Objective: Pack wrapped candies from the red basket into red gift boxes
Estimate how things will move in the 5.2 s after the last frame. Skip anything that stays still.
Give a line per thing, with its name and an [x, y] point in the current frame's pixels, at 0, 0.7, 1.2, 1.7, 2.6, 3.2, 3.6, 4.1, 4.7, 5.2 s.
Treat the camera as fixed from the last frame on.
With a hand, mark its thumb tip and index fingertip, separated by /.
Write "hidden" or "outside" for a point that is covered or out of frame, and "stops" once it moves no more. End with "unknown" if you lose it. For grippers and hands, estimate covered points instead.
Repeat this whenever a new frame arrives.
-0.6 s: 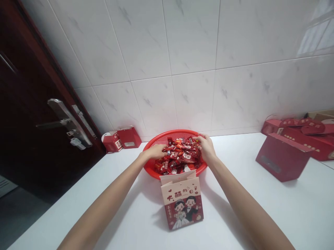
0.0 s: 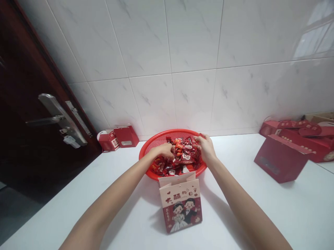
bunch of red wrapped candies: [196, 142] [196, 142] [196, 143] [194, 142] [190, 138] [188, 140] [189, 141] [196, 139] [197, 140] [194, 139]
left hand: [171, 160]/[173, 158] [181, 157]/[186, 151] [175, 156]/[178, 151] [181, 145]/[181, 138] [187, 139]/[188, 139] [191, 142]/[186, 136] [195, 141]/[187, 140] [197, 160]/[197, 160] [195, 146]/[191, 146] [190, 136]/[190, 131]
right hand: [195, 138]/[199, 134] [195, 138]/[199, 134] [195, 138]/[198, 134] [194, 139]/[196, 136] [188, 138]/[190, 138] [187, 138]/[188, 136] [189, 136]/[192, 138] [196, 137]/[200, 134] [197, 132]/[199, 135] [195, 133]/[196, 134]

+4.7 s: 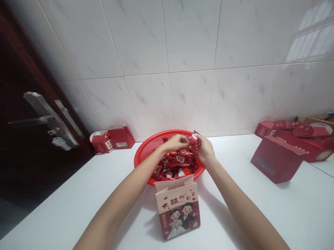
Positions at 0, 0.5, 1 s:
left hand: [192, 148]/[189, 148] [187, 137]/[188, 132] [190, 141]/[189, 133]

